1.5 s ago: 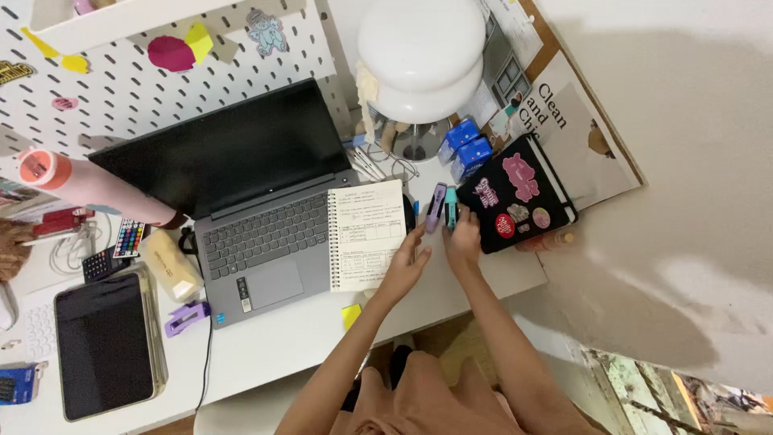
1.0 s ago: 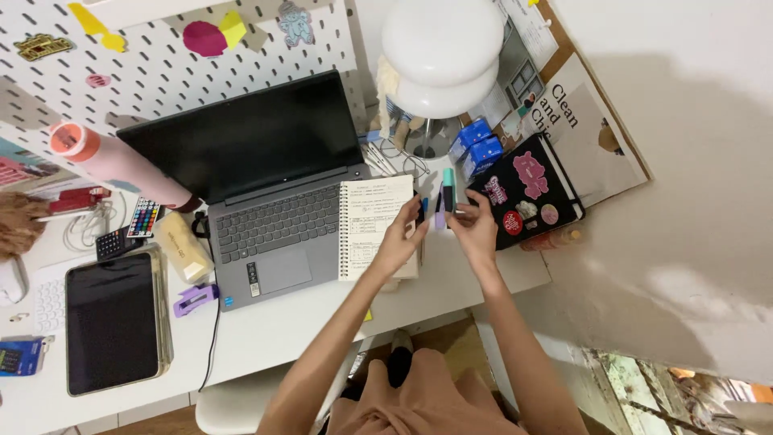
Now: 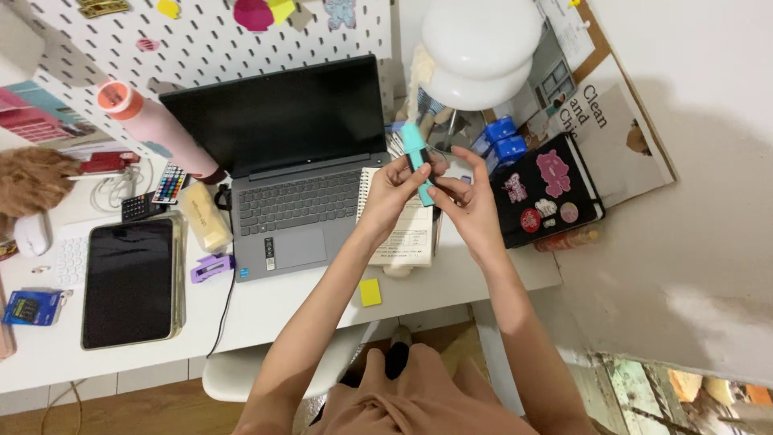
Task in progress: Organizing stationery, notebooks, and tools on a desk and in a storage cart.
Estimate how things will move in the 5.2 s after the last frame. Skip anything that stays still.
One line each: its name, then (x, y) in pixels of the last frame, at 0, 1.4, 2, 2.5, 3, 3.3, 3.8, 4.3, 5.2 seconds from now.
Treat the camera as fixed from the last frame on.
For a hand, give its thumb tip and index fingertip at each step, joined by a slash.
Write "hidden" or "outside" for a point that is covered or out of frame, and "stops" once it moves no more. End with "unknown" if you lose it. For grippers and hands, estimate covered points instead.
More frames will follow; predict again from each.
teal highlighter: (418, 163) (282, 226) (149, 275) (72, 271) outside outside outside (400, 278) (400, 278)
left hand: (426, 167)/(436, 160) (284, 230)/(296, 226) (154, 279)/(169, 272) (77, 275)/(93, 267) outside outside outside outside outside
right hand: (430, 190)/(454, 151) (286, 245)/(285, 224) (158, 290)/(156, 270) (84, 282)/(75, 264) outside outside outside outside outside

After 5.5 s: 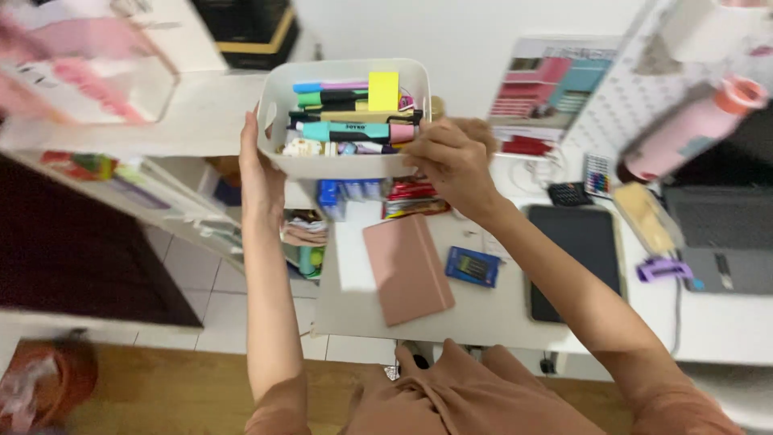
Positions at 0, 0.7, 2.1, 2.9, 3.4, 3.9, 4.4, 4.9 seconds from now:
white plastic stationery basket: (344, 118) (651, 161) outside outside outside outside outside outside
left hand: (247, 120)/(262, 102) (568, 166)/(562, 120) outside/(766, 286) (754, 315)/(715, 294) (746, 303)/(712, 282) (739, 297)/(710, 282) outside outside
right hand: (408, 159)/(408, 150) (748, 205)/outside outside outside outside outside outside outside

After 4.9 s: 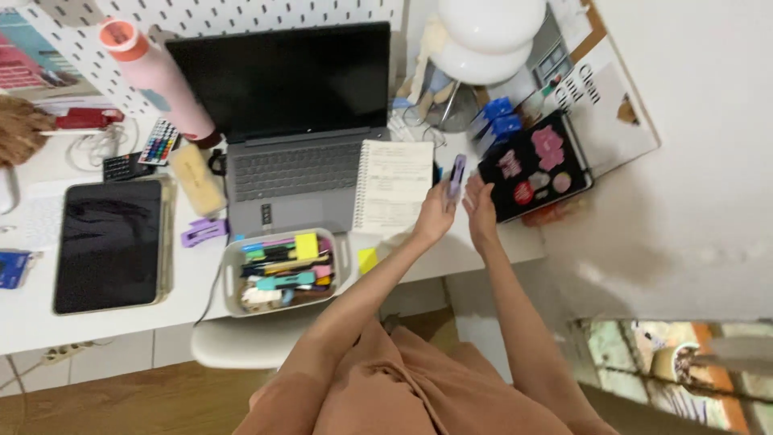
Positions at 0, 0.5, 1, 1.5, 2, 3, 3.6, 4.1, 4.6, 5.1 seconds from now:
purple highlighter: (457, 175) (451, 171) (433, 191) (325, 220) (231, 281) (220, 334) (207, 347) (193, 355) (183, 373) (183, 373)
green spiral notebook: (394, 186) (394, 186) (394, 186) (394, 186) (394, 186) (394, 186) (394, 186) (394, 186) (394, 186) (386, 215)
left hand: (451, 198)/(443, 175) (462, 195)/(446, 178) (428, 185)/(424, 182) (328, 223)/(328, 228) (247, 277)/(245, 284) (228, 331)/(222, 317) (232, 327)/(226, 332) (223, 331)/(221, 323) (245, 311)/(238, 280) (359, 243)/(346, 220)
right hand: (492, 182)/(474, 172) (493, 172)/(477, 168) (445, 194)/(442, 181) (337, 236)/(335, 225) (254, 292)/(256, 281) (268, 309)/(265, 300) (269, 314)/(271, 309) (280, 304)/(270, 297) (319, 265)/(316, 254) (416, 247)/(424, 233)

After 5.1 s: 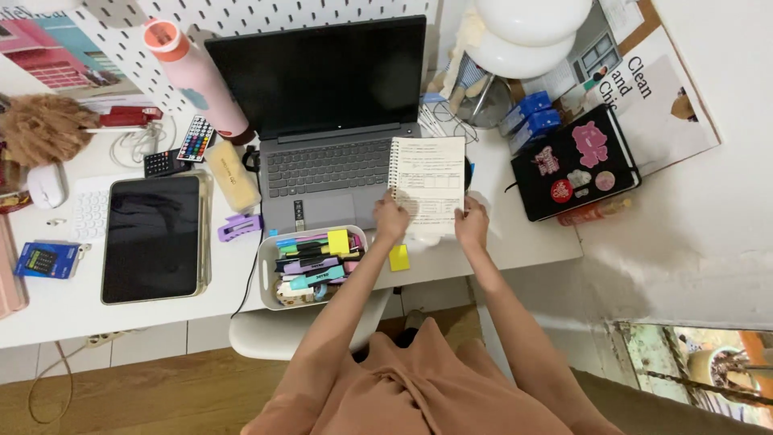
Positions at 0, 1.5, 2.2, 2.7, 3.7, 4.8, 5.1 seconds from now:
green spiral notebook: (426, 181) (389, 145) (384, 146) (388, 147) (396, 135) (389, 137) (394, 141)
left hand: (402, 207)/(390, 185) (378, 173)/(383, 172) (366, 171)/(376, 172) (368, 171)/(376, 173) (305, 206)/(314, 197) (414, 213)/(421, 173) (403, 199)/(383, 158)
right hand: (458, 209)/(465, 196) (435, 182)/(445, 158) (433, 183)/(437, 158) (431, 180)/(440, 165) (438, 169)/(452, 150) (426, 173)/(436, 150) (431, 177)/(440, 154)

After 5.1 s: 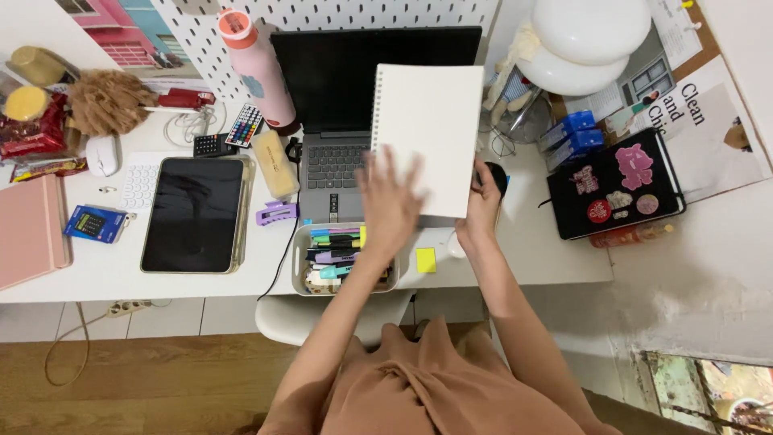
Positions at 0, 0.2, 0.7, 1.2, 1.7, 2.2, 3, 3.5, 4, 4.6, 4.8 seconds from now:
green spiral notebook: (426, 140) (406, 149) (412, 156) (413, 158) (408, 161) (408, 179) (417, 176) (403, 176) (394, 173) (394, 178) (408, 195)
left hand: (430, 196)/(416, 154) (368, 148)/(364, 154) (358, 147)/(377, 169) (363, 147)/(379, 170) (355, 152)/(375, 163) (422, 158)/(376, 127) (320, 151)/(311, 146) (328, 166)/(286, 172) (313, 154)/(368, 157) (346, 168)/(371, 161) (377, 180)/(369, 181)
right hand: (459, 179)/(470, 156) (445, 186)/(454, 158) (462, 160)/(444, 153) (467, 161)/(441, 160) (461, 157)/(450, 141) (435, 172)/(436, 149) (455, 168)/(457, 146) (446, 166)/(446, 145) (443, 155)/(444, 134) (440, 175)/(439, 167) (448, 190)/(446, 176)

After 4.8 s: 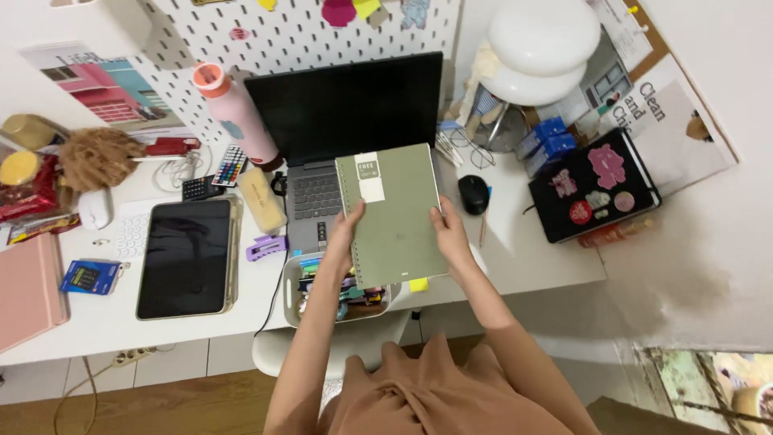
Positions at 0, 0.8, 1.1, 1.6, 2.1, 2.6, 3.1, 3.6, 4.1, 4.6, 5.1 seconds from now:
green spiral notebook: (393, 216) (541, 227) (531, 228) (525, 223) (509, 227) (506, 224) (503, 229) (517, 234) stops
slim peach pen: (482, 226) (482, 226) (479, 220) (475, 212) (472, 204) (472, 220) (477, 228) (480, 227) (477, 227) (452, 218) (429, 185)
blue pen cap: (488, 193) (488, 193) (488, 193) (480, 189) (473, 185) (474, 190) (486, 194) (497, 207) (492, 205) (508, 189) (504, 179)
left hand: (362, 204)/(357, 205) (499, 261)/(493, 252) (477, 224)/(469, 205) (481, 216)/(469, 216) (468, 223)/(463, 219) (472, 229)/(464, 235) (473, 236)/(468, 237) (467, 239)/(462, 233) (474, 230)/(468, 226) (451, 215)/(447, 215) (420, 181)/(420, 180)
right hand: (431, 209)/(429, 195) (581, 226)/(586, 216) (566, 226)/(568, 213) (560, 218)/(559, 206) (540, 220)/(543, 211) (530, 222)/(533, 212) (520, 227)/(535, 213) (498, 196)/(496, 194) (490, 195)/(487, 190) (509, 180)/(502, 179) (511, 178)/(509, 172)

